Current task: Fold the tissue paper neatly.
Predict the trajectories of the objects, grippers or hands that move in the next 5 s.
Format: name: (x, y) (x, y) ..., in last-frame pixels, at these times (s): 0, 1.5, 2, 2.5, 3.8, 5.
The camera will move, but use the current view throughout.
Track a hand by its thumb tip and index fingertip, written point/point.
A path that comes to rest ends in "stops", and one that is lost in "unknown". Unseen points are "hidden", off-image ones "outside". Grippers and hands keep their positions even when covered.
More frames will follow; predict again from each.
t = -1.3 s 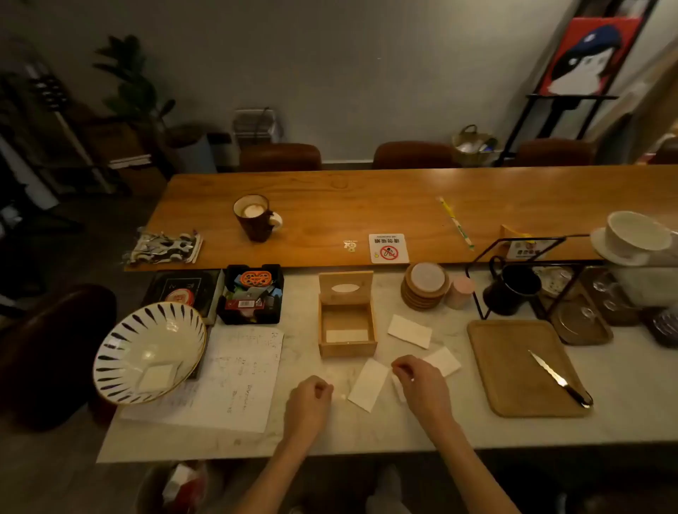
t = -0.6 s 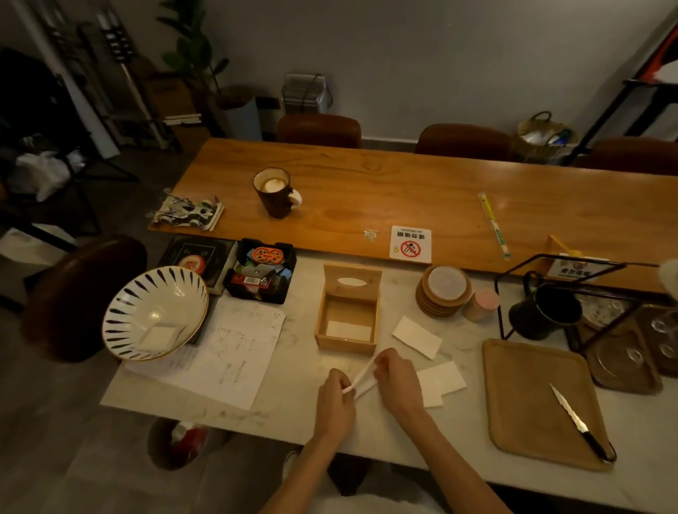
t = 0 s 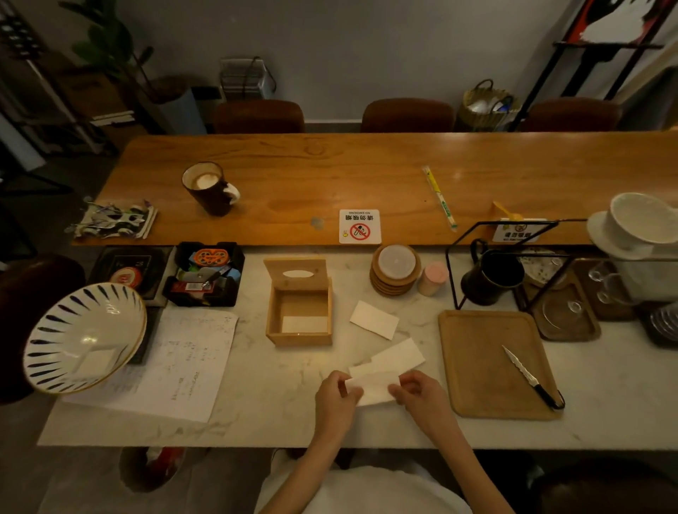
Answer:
white folded tissue paper: (375, 388) (395, 359) (394, 359) (386, 326) (400, 367) (400, 372)
left hand: (361, 386)/(355, 383) (386, 367)/(374, 352) (385, 364)/(374, 348) (365, 323)/(365, 304) (392, 362)/(385, 356) (395, 380)/(381, 344)
right hand: (390, 386)/(395, 385) (402, 363)/(413, 351) (403, 366)/(410, 334) (386, 330)/(405, 311) (407, 368)/(413, 362) (414, 384)/(416, 359)

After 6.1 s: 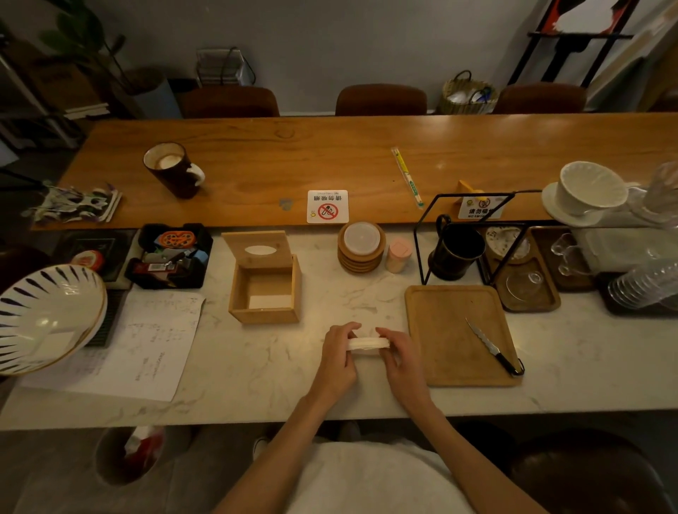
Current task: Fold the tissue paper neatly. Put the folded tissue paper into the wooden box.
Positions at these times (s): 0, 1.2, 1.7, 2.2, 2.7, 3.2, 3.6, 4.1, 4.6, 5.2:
white folded tissue paper: (368, 343) (339, 335) (253, 279) (262, 304) (261, 306) (260, 305) (260, 305) (252, 303) (263, 300) (263, 300)
left hand: (352, 350)/(360, 324) (294, 316)/(296, 307) (235, 302)/(238, 279) (235, 305)/(238, 279) (235, 301)/(237, 279) (236, 303)/(239, 283) (235, 303)/(237, 284) (236, 304)/(239, 286) (235, 301)/(239, 288) (220, 419)/(222, 383)
right hand: (385, 350)/(381, 327) (342, 323)/(338, 315) (262, 273)/(250, 263) (269, 297)/(266, 296) (264, 300)/(266, 298) (263, 298)/(256, 292) (266, 298)/(260, 294) (250, 295)/(262, 301) (281, 283)/(275, 274) (298, 396)/(321, 361)

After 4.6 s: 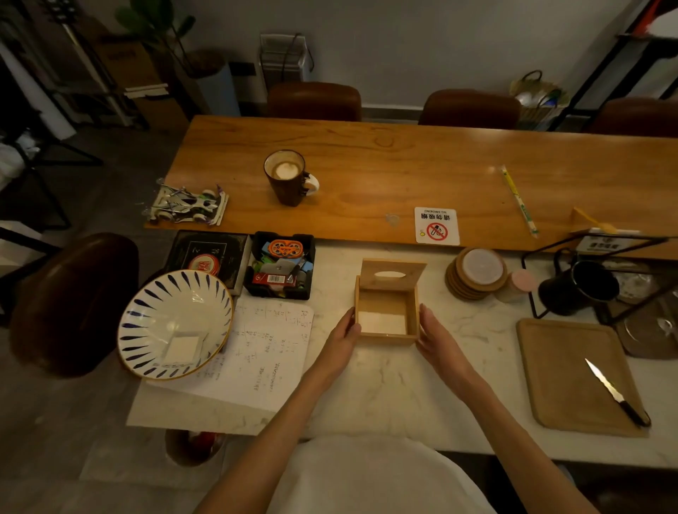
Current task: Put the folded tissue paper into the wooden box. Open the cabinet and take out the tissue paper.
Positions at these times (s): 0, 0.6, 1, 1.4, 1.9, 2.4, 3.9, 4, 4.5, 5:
white cabinet door: hidden hidden (283, 409) (283, 409) (283, 409) (283, 409) (202, 460) (192, 448) (168, 451) (167, 464)
left hand: (360, 324)/(356, 307) (339, 438)/(336, 401) (356, 436)/(340, 394) (375, 437)/(358, 394) (365, 438)/(350, 415) (342, 453)/(331, 443) outside outside/(124, 511) (176, 429)/(171, 430) (181, 430)/(172, 449)
right hand: (420, 315)/(407, 302) (424, 427)/(440, 391) (423, 428)/(438, 394) (423, 436)/(428, 399) (434, 445)/(429, 434) (428, 442)/(432, 434) outside (224, 470)/(214, 463) (297, 362)/(299, 355) (259, 350)/(264, 343)

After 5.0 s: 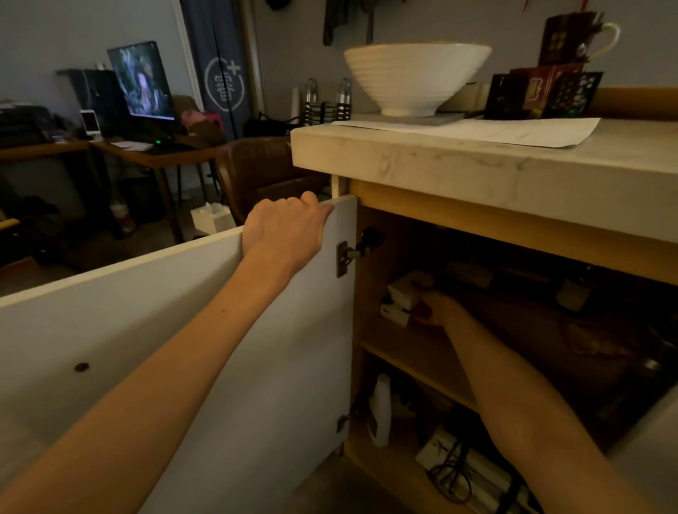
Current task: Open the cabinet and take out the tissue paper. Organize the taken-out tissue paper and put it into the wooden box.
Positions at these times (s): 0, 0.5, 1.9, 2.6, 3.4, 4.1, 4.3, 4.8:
white cabinet door: (217, 376) (218, 369) (391, 476) (433, 397) (454, 355) outside outside hidden
stack of white tissues: (409, 289) (430, 291) outside hidden outside hidden hidden hidden
left hand: (326, 205)/(300, 222) (328, 204)/(303, 222) outside/(427, 352) outside/(543, 309) outside/(576, 334) unknown
right hand: (410, 291)/(413, 298) (429, 290)/(423, 295) outside outside outside unknown

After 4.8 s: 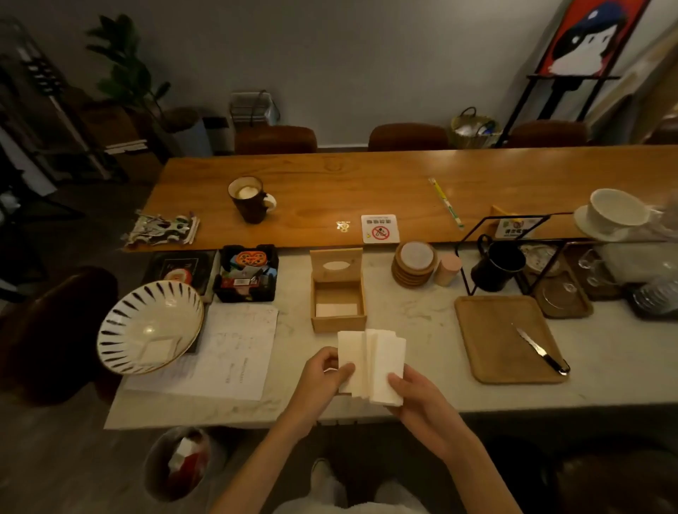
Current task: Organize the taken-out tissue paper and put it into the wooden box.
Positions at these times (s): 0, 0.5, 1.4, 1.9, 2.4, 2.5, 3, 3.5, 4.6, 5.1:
stack of white tissues: (372, 366) (380, 350) (390, 369) (382, 363) (382, 365) (384, 365) (385, 367) (385, 365) (384, 366) (391, 371)
left hand: (354, 362)/(350, 352) (363, 346)/(365, 343) (389, 386)/(388, 343) (387, 375)/(364, 334) (383, 383)/(374, 341) (381, 382)/(374, 344) (376, 377)/(375, 351) (373, 376)/(372, 347) (371, 379)/(371, 353) (387, 360)/(377, 352)
right hand: (386, 379)/(378, 360) (389, 359)/(382, 342) (401, 375)/(401, 351) (387, 377)/(406, 343) (397, 382)/(399, 340) (396, 381)/(400, 340) (398, 372)/(397, 348) (393, 373)/(399, 344) (392, 378)/(391, 339) (395, 374)/(381, 361)

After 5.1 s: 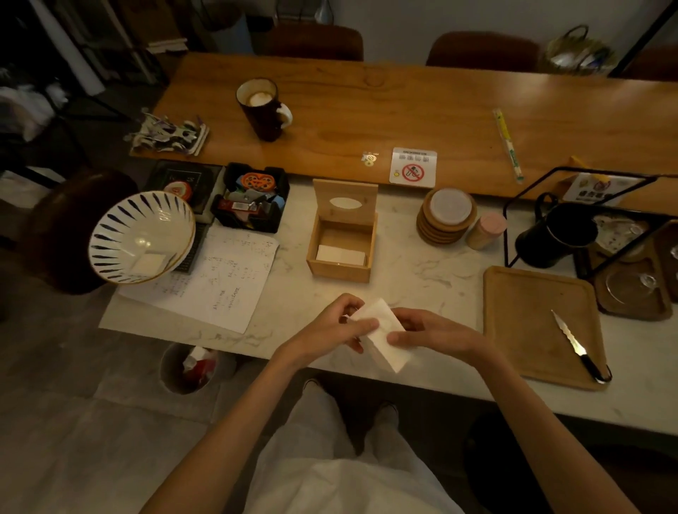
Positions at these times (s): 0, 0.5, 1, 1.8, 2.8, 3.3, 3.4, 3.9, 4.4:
stack of white tissues: (381, 334) (334, 227) (340, 244) (335, 249) (327, 242) (330, 249) (331, 250) (334, 252) (336, 244)
left hand: (378, 322)/(371, 309) (316, 250)/(316, 227) (314, 254)/(317, 233) (312, 256)/(316, 235) (313, 255)/(314, 237) (316, 251)/(322, 228) (315, 251)/(327, 227) (315, 250)/(327, 225) (326, 243)/(333, 229)
right hand: (385, 338)/(374, 321) (340, 235)/(337, 207) (347, 242)/(341, 233) (332, 254)/(329, 243) (341, 250)/(326, 223) (341, 249)/(331, 238) (338, 255)/(327, 242) (344, 249)/(331, 245) (350, 239)/(338, 227)

